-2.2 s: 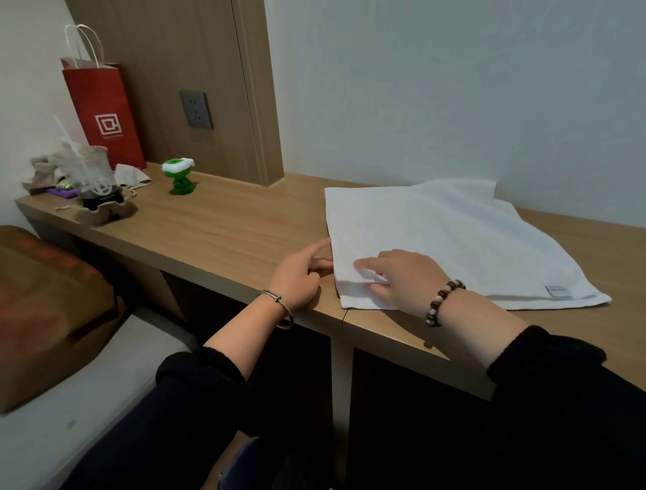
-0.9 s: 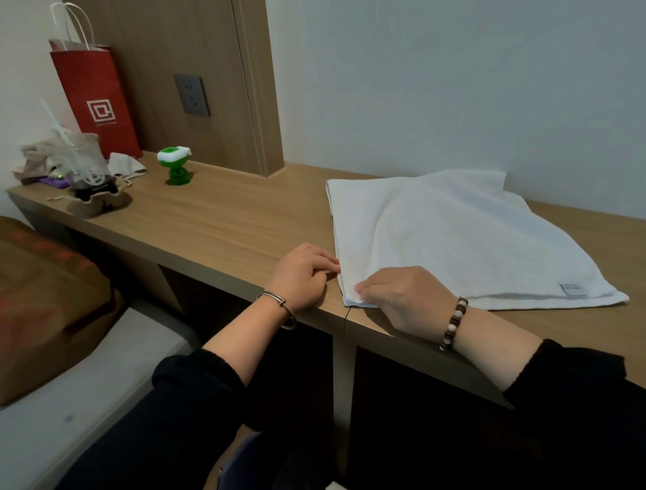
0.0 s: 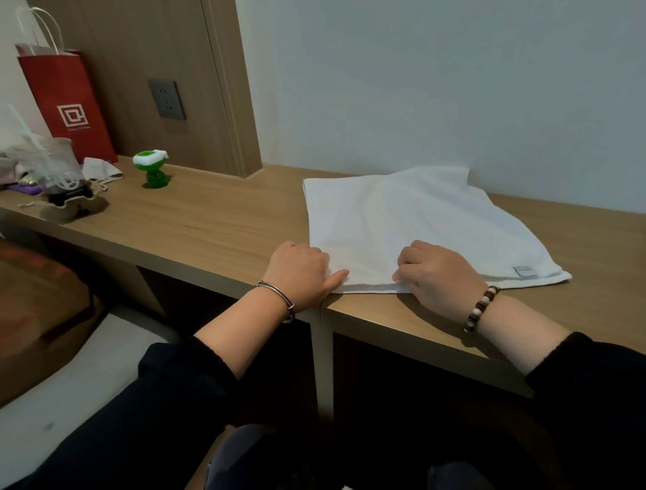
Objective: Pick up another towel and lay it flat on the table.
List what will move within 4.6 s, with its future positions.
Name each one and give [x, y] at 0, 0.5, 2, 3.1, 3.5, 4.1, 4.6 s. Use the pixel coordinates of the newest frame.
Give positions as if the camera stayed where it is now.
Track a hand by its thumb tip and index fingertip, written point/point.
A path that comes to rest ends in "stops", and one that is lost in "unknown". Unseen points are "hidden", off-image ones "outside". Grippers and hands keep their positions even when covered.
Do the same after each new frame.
white towel: [416, 228] [405, 226] [402, 218] [402, 221] [401, 221] [390, 222] [391, 226]
left hand: [346, 265]/[318, 271] [313, 243]/[308, 247] [389, 268]/[387, 255] [387, 270]/[377, 274] [385, 268]/[368, 273] [404, 253]/[404, 228] [395, 253]/[400, 230]
right hand: [407, 284]/[404, 286] [382, 270]/[374, 268] [422, 264]/[420, 257] [431, 272]/[425, 276] [450, 278]/[444, 279] [452, 282]/[433, 280] [474, 298]/[471, 303]

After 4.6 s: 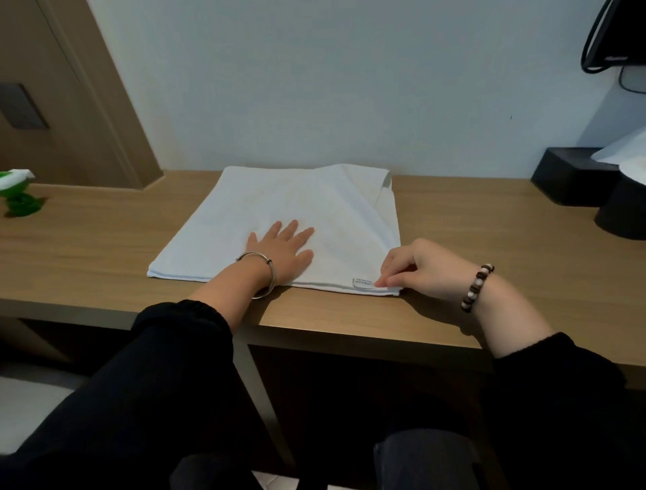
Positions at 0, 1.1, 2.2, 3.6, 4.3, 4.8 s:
white towel: [295, 222] [280, 227] [284, 227] [337, 241] [338, 254] [337, 261]
left hand: [307, 249]/[310, 224] [345, 261]/[350, 232] [348, 269]/[344, 234] [310, 254]/[300, 236] [324, 218]/[316, 198] [325, 219]/[316, 200]
right hand: [377, 281]/[375, 287] [376, 192]/[371, 196] [356, 220]/[365, 206] [386, 236]/[399, 223] [370, 196]/[376, 185] [363, 186]/[371, 176]

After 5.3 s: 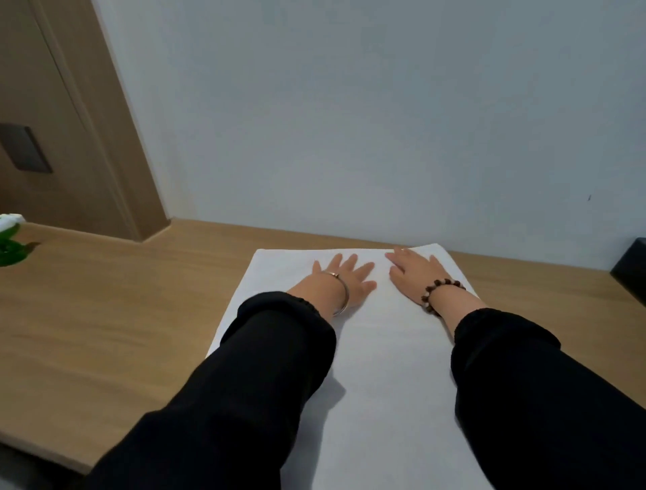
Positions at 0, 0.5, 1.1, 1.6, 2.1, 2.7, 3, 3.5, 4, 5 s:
white towel: [363, 349] [359, 356] [354, 348] [356, 276] [362, 327] [357, 331] [358, 327] [360, 323] [357, 323] [364, 323]
left hand: [371, 280]/[369, 261] [294, 260]/[281, 244] [261, 239]/[246, 245] [247, 180]/[249, 181] [219, 290]/[219, 282] [217, 345]/[225, 343] [220, 346]/[230, 346] [220, 326]/[231, 321] [222, 347]/[232, 349] [313, 347]/[309, 355]
right hand: [393, 265]/[387, 248] [423, 260]/[445, 248] [444, 249]/[445, 255] [468, 178]/[455, 180] [513, 281]/[520, 279] [518, 344]/[500, 348] [515, 342]/[493, 340] [515, 320]/[500, 313] [515, 346]/[492, 343] [432, 353]/[425, 361]

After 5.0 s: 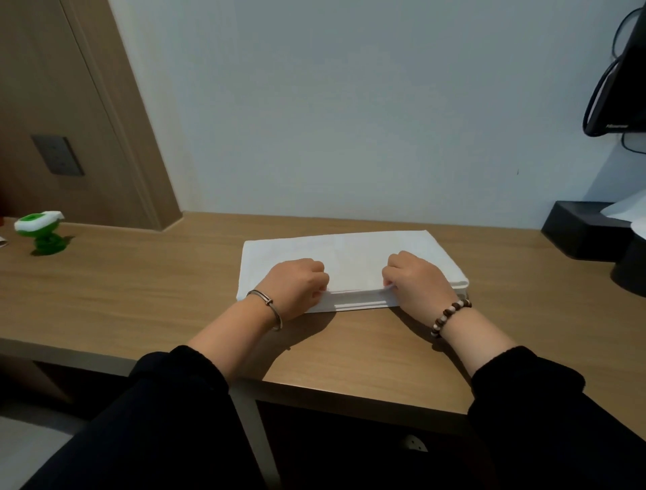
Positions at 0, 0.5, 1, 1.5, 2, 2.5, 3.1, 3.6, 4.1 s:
white towel: [349, 267] [348, 268] [348, 269] [347, 268] [344, 266] [339, 265] [338, 266] [335, 268] [330, 269]
left hand: [314, 285]/[311, 291] [322, 294]/[323, 299] [323, 299]/[324, 299] [324, 302]/[321, 303] [327, 288]/[321, 294] [359, 278]/[364, 263] [363, 282]/[366, 264] [362, 281]/[364, 261] [361, 274]/[356, 277]
right hand: [400, 285]/[394, 290] [379, 296]/[383, 294] [386, 299]/[389, 303] [381, 298]/[387, 299] [385, 287]/[388, 294] [377, 290]/[375, 295] [448, 256]/[465, 279] [452, 266]/[454, 287] [435, 273]/[426, 286]

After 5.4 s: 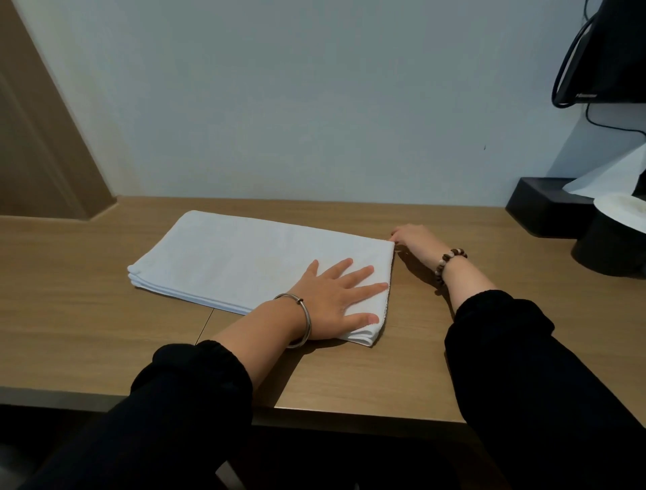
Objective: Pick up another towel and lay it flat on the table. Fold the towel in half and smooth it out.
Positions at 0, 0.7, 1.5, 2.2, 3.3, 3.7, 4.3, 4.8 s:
white towel: [271, 270] [267, 271] [294, 287] [291, 287] [185, 238] outside hidden hidden
left hand: [376, 313]/[387, 281] [382, 321]/[371, 268] [272, 275]/[267, 267] [204, 264]/[183, 246] [124, 218]/[122, 216] outside unknown
right hand: [393, 244]/[386, 252] [386, 225]/[382, 219] [320, 249]/[323, 233] [313, 256]/[323, 236] [214, 196]/[209, 202] outside unknown

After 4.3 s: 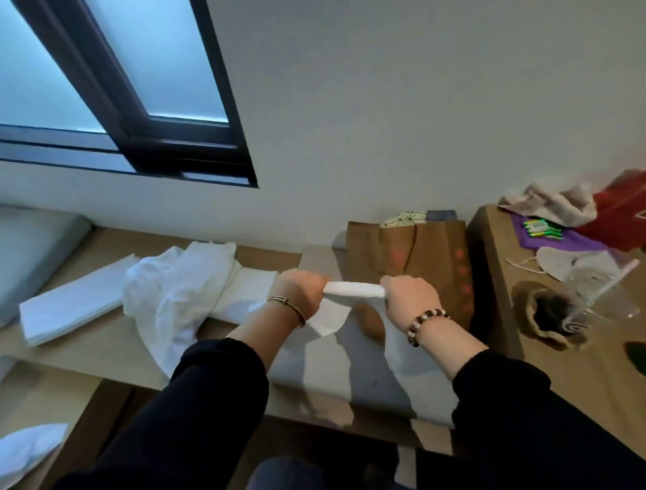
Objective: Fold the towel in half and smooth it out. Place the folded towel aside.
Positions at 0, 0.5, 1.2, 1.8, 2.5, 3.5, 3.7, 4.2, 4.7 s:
white towel: [353, 301] [182, 259] [22, 249] [14, 259] [53, 279] [56, 284] [71, 288] [62, 284] [60, 281]
left hand: [319, 281]/[321, 279] [178, 255]/[187, 255] [24, 255]/[33, 257] outside [18, 290]/[17, 296] [52, 293]/[49, 275] [85, 294]/[85, 281] [84, 290]/[87, 277] [131, 280]/[139, 261]
right hand: [386, 294]/[383, 290] [234, 253]/[236, 253] [84, 239]/[86, 241] [85, 244]/[88, 247] [117, 247]/[115, 252] [115, 269]/[118, 256] [106, 282]/[110, 269] [99, 278]/[104, 262] [143, 283]/[163, 255]

